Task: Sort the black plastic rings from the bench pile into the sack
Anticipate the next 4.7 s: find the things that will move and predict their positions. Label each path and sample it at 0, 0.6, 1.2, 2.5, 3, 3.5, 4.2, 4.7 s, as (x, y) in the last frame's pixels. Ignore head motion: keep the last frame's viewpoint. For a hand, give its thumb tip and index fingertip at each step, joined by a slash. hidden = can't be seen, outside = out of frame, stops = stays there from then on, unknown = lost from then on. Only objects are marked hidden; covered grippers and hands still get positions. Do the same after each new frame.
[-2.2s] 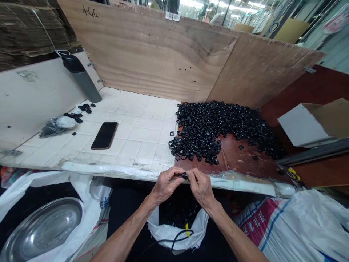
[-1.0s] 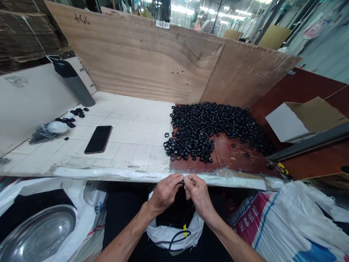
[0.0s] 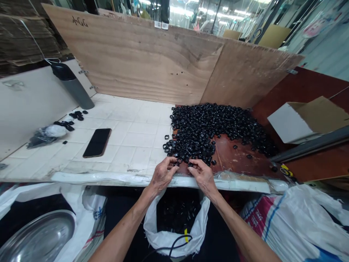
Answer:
black plastic ring: (191, 164) (179, 168) (179, 167) (180, 168) hidden hidden hidden hidden
right hand: (190, 168)/(189, 162) (182, 170)/(178, 165) (182, 169)/(180, 167) (183, 170)/(183, 177) (187, 169)/(187, 166) (193, 170)/(192, 169) (186, 169)/(187, 165) (185, 169)/(185, 163)

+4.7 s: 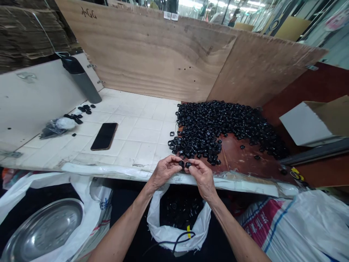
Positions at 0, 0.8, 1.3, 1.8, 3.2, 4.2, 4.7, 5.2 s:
black plastic ring: (181, 164) (183, 168) hidden hidden (182, 163) (183, 181) hidden hidden
black plastic ring: (188, 165) (184, 168) hidden hidden (184, 163) (184, 182) hidden hidden
black plastic ring: hidden hidden hidden hidden hidden hidden (209, 164) (193, 164)
right hand: (190, 167)/(189, 161) (186, 172)/(183, 167) unknown

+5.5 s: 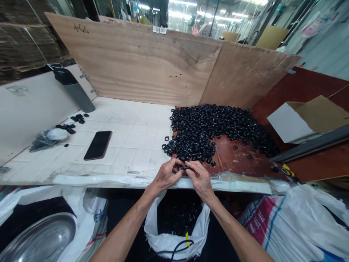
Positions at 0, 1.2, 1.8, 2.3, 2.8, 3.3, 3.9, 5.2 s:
black plastic ring: (181, 167) (184, 169) (183, 168) (181, 180) hidden hidden hidden hidden
black plastic ring: (186, 167) (185, 169) (184, 169) (182, 180) hidden hidden hidden hidden
black plastic ring: hidden hidden hidden hidden hidden (179, 159) (184, 167) (181, 167)
black plastic ring: hidden hidden hidden hidden (198, 171) (192, 169) (190, 170) (188, 167)
left hand: (183, 171)/(183, 164) (184, 172)/(185, 167) (184, 171)/(184, 168) (178, 185)/(180, 183) (177, 165)/(178, 162) (180, 162)/(182, 158) (180, 168)/(186, 165) (182, 171)/(182, 165)
right hand: (188, 169)/(184, 164) (188, 171)/(185, 168) (187, 173)/(187, 174) (186, 181)/(186, 180) (198, 171)/(196, 172) (193, 171)/(194, 172) (190, 172)/(190, 169) (190, 170)/(189, 166)

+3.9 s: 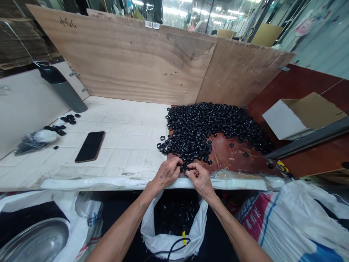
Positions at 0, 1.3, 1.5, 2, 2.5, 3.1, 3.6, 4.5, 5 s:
left hand: (177, 168)/(183, 165) (179, 170)/(179, 164) (175, 167)/(174, 163) (180, 171)/(180, 164) (180, 170)/(181, 166) (180, 170)/(181, 164) (181, 168)/(182, 163) (181, 171)/(183, 169) (178, 167)/(180, 164)
right hand: (187, 172)/(187, 168) (186, 169)/(186, 166) (183, 170)/(185, 167) (184, 170)/(182, 167) (185, 168)/(179, 166) (184, 166)/(182, 163) (184, 168)/(183, 161) (184, 171)/(183, 171) (192, 171)/(191, 166)

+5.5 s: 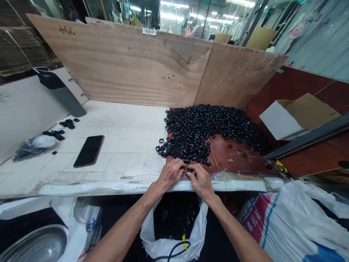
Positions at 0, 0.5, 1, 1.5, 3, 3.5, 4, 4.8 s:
black plastic ring: (183, 167) (180, 168) (182, 169) (182, 168) (182, 169) (182, 169) (181, 177) (181, 187)
black plastic ring: (189, 170) (186, 168) (184, 169) (184, 170) (183, 170) (183, 170) (182, 177) (182, 188)
left hand: (181, 169)/(185, 168) (180, 171)/(180, 166) (182, 174)/(182, 167) (181, 171)/(180, 170) (182, 173)/(181, 165) (182, 173)/(182, 166) (180, 181)/(183, 176) (180, 191)/(180, 186)
right hand: (190, 172)/(187, 168) (188, 170)/(189, 171) (187, 171)/(185, 168) (184, 173)/(186, 169) (187, 172)/(185, 174) (186, 172)/(184, 170) (185, 176)/(185, 181) (185, 190)/(184, 189)

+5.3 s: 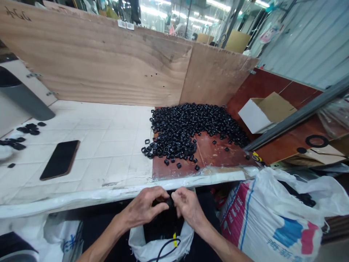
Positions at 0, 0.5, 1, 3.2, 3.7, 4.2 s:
black plastic ring: (167, 162) (167, 164) (165, 168) hidden hidden (168, 170)
black plastic ring: (197, 167) (193, 167) (175, 169) hidden hidden (168, 171)
left hand: (165, 197)/(168, 193) (170, 167)/(171, 163) (165, 170)/(165, 164) unknown
right hand: (179, 191)/(178, 195) (193, 168)/(191, 166) (177, 169)/(179, 165) unknown

